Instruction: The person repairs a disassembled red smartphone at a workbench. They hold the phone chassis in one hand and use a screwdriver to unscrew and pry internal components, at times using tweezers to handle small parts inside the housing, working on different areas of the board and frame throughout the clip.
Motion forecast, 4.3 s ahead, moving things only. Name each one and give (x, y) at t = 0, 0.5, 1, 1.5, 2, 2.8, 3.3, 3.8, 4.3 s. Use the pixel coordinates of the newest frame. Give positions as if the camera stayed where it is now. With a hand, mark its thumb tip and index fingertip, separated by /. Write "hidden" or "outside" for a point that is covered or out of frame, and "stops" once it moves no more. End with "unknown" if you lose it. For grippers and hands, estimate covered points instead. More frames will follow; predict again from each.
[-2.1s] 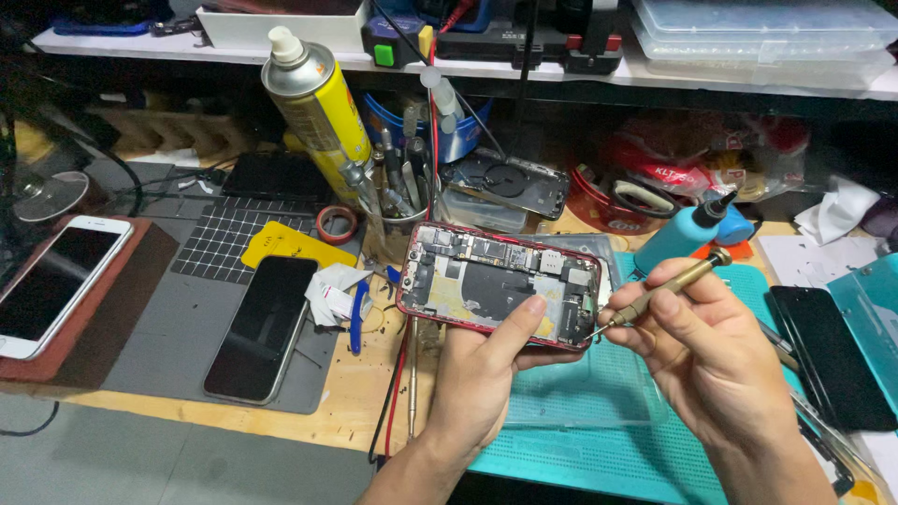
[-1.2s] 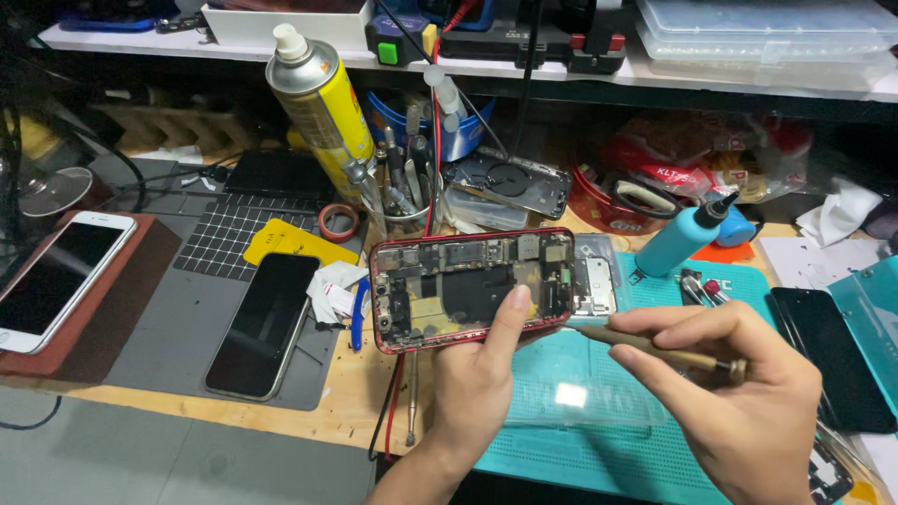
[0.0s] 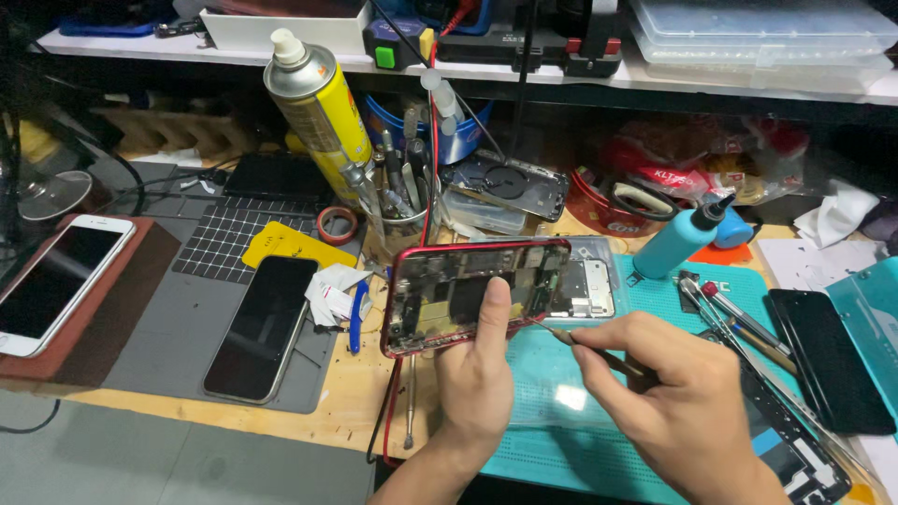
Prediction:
red smartphone chassis: (474, 292) (452, 262) (477, 232) (586, 219) (567, 208) (510, 207) (487, 209) (502, 233) (512, 247)
brass screwdriver: (615, 361) (550, 364) (520, 368) (553, 374) (552, 364) (594, 358) (576, 355) (604, 377) (598, 387)
left hand: (496, 288)/(507, 298) (466, 274)/(498, 215) (496, 332)/(518, 236) (612, 313)/(592, 233) (597, 273)/(577, 224) (534, 254)/(551, 198) (495, 267)/(544, 195) (505, 312)/(561, 213) (516, 343)/(577, 219)
right hand: (584, 357)/(580, 335) (531, 358)/(529, 357) (533, 366)/(535, 372) (580, 376)/(572, 394) (572, 373)/(573, 383) (569, 359)/(563, 366) (568, 362)/(556, 342) (573, 378)/(570, 362) (570, 399)/(577, 369)

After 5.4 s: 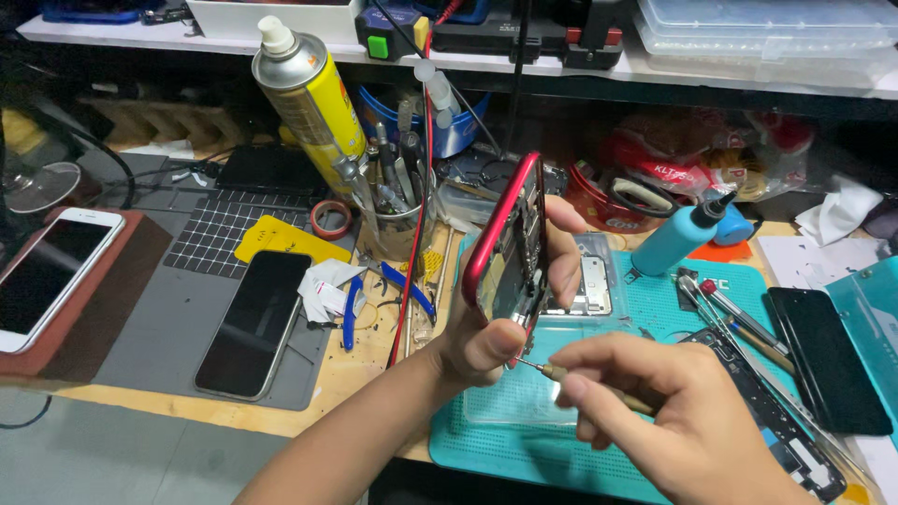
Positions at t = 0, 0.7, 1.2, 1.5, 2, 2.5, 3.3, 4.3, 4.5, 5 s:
red smartphone chassis: (508, 252) (511, 246) (539, 262) (539, 268) (536, 273) (532, 282) (501, 278) (529, 318) (530, 320) (521, 310)
brass screwdriver: (600, 389) (643, 367) (664, 352) (662, 350) (659, 362) (658, 363) (660, 381) (676, 374) (670, 374) (692, 346)
left hand: (512, 342)/(573, 220) (438, 202)/(560, 218) (447, 209)/(584, 230) (453, 210)/(589, 231) (451, 211)/(580, 228) (456, 223)/(576, 233) (428, 230)/(551, 244) (538, 316)/(570, 277) (543, 318)/(579, 283) (525, 300)/(562, 275)
right hand: (571, 391)/(556, 378) (626, 382)/(622, 348) (625, 355)/(606, 347) (626, 353)/(604, 348) (625, 364)/(605, 354) (621, 365)/(610, 354) (621, 384)/(612, 359) (657, 373)/(666, 353) (651, 383)/(658, 356) (668, 352)/(684, 341)

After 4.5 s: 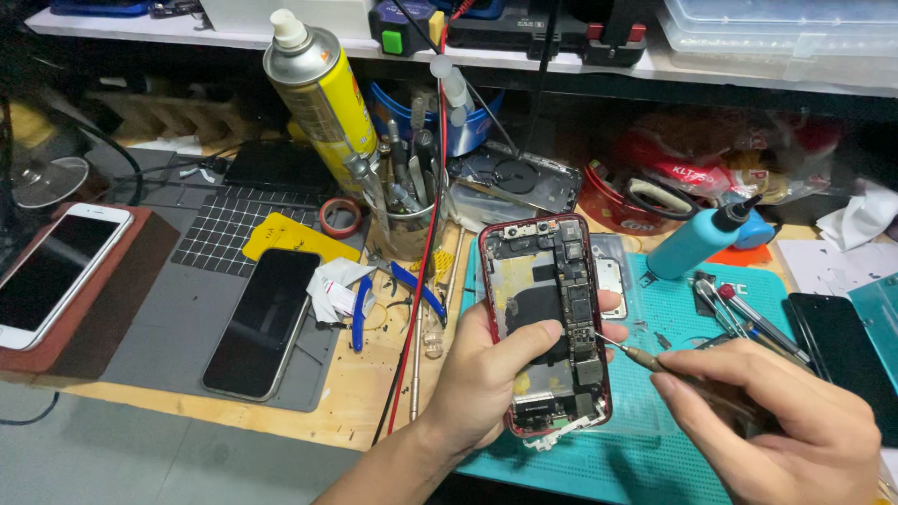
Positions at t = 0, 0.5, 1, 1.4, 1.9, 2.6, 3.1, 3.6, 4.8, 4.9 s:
red smartphone chassis: (544, 324) (535, 314) (532, 325) (553, 346) (553, 360) (551, 339) (530, 309) stops
brass screwdriver: (688, 382) (710, 353) (713, 337) (744, 366) (745, 339) (745, 395) (722, 392) (710, 398) (687, 367) (690, 370)
left hand: (559, 323)/(596, 287) (540, 304)/(577, 278) (524, 292)/(577, 288) (550, 317)/(598, 297) (542, 320)/(602, 317) (540, 302)/(594, 300) (535, 314)/(572, 274) (537, 319)/(567, 272) (537, 312)/(574, 278) (532, 304)/(569, 268)
right hand: (667, 389)/(675, 363) (685, 358)/(703, 348) (695, 337)/(692, 342) (754, 330)/(717, 380) (811, 300)/(740, 322) (766, 328)/(739, 400) (753, 339)/(720, 404) (744, 350)/(701, 410) (709, 314)/(675, 378) (714, 325)/(676, 385)

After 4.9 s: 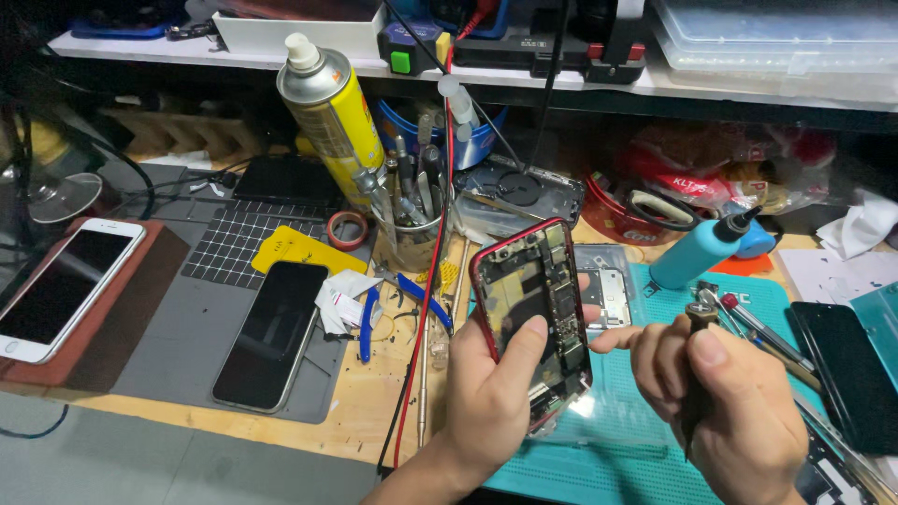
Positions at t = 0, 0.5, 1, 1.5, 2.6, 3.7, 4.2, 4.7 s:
red smartphone chassis: (533, 323) (530, 310) (515, 310) (520, 302) (557, 331) (686, 359) (671, 349) (664, 349)
brass screwdriver: (696, 379) (611, 381) (601, 408) (738, 360) hidden (678, 357) stops
black phone screen panel: (847, 376) (847, 376) (847, 376) (847, 376) (847, 376) (847, 376) (843, 359) (868, 336)
left hand: (538, 315)/(574, 278) (528, 292)/(558, 252) (516, 290)/(550, 258) (540, 322)/(546, 251) (493, 298)/(569, 276) (699, 342)/(712, 329) (689, 336)/(691, 312) (682, 337)/(682, 305)
right hand: (718, 334)/(682, 394) (611, 390)/(569, 332) (603, 402)/(560, 345) (740, 320)/(661, 330) (686, 335)/(690, 322) (804, 409)/(804, 387) (823, 399)/(854, 382) outside

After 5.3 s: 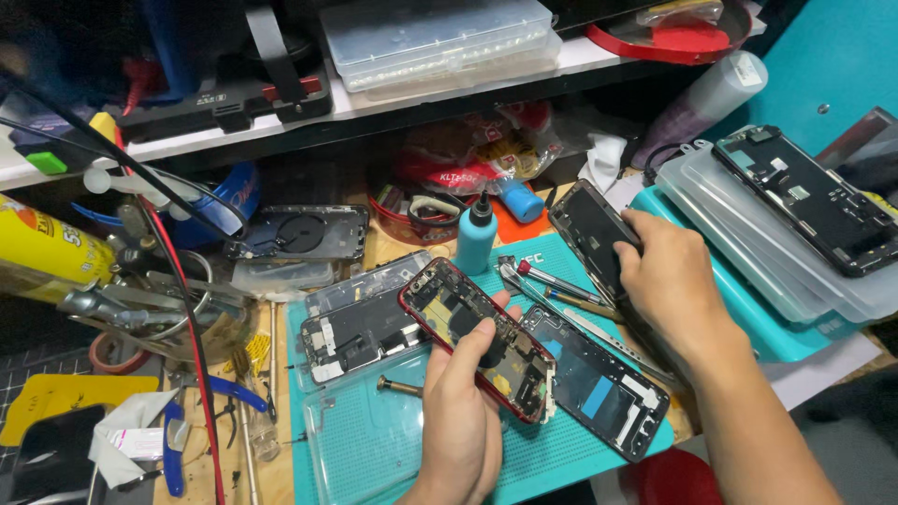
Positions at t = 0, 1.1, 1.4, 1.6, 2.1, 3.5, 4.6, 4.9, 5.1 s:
red smartphone chassis: (477, 341) (489, 330) (425, 338) (385, 344) (302, 374) (330, 339) (367, 322) (346, 341) (346, 342)
brass screwdriver with blue band: (581, 304) (577, 302) (573, 298) (581, 292) (450, 334) (452, 334) (436, 334) stops
silver screwdriver with red cap: (560, 285) (560, 285) (560, 285) (559, 278) (526, 291) stops
left hand: (480, 325)/(489, 295) (496, 317)/(499, 289) (425, 333)/(436, 288) (361, 328)/(404, 292) (194, 366)/(304, 280) (283, 349)/(377, 297) (347, 360)/(408, 276) (299, 334)/(400, 275) (299, 319)/(396, 276)
right hand: (620, 245)/(624, 214) (600, 313)/(605, 300) (595, 313)/(602, 295) (598, 305)/(611, 285) (460, 343)/(460, 323) (450, 339)/(444, 331) (444, 337)/(435, 339) stops

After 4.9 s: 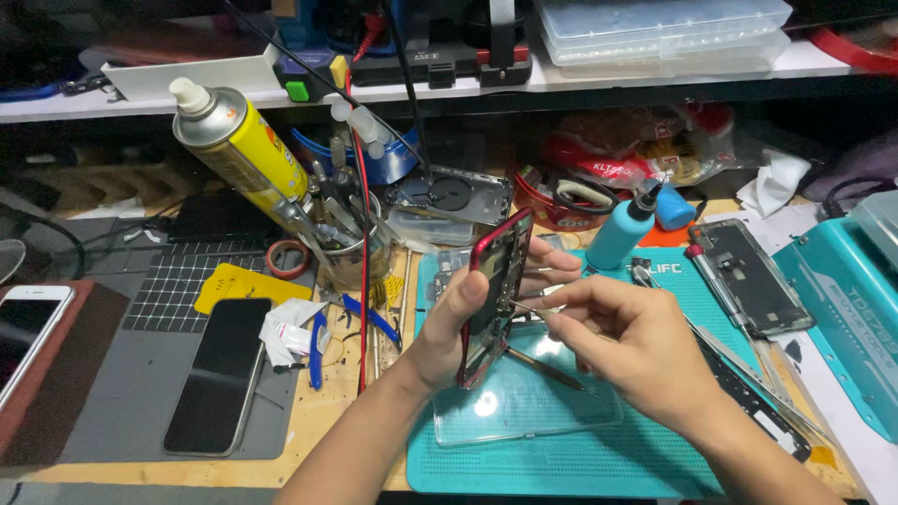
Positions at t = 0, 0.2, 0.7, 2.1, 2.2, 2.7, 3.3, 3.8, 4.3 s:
red smartphone chassis: (494, 295) (490, 297) (488, 297) (486, 317) (486, 316) (488, 323) (443, 308) (424, 301) (481, 285)
brass screwdriver with blue band: (564, 318) (560, 322) (572, 331) (561, 338) (574, 343) (564, 343) (637, 330) (633, 315) (613, 302)
left hand: (468, 275)/(547, 249) (462, 264)/(542, 249) (457, 261)/(545, 246) (462, 293)/(541, 258) (456, 294)/(537, 257) (461, 298)/(545, 265) (390, 257)/(469, 230) (360, 248)/(444, 227) (434, 222)/(506, 217)
right hand: (556, 325)/(546, 316) (558, 322)/(547, 321) (553, 336)/(548, 322) (563, 347)/(552, 342) (553, 352)/(548, 330) (561, 350)/(551, 334) (630, 343)/(622, 321) (624, 325)/(627, 300) (612, 294)/(615, 280)

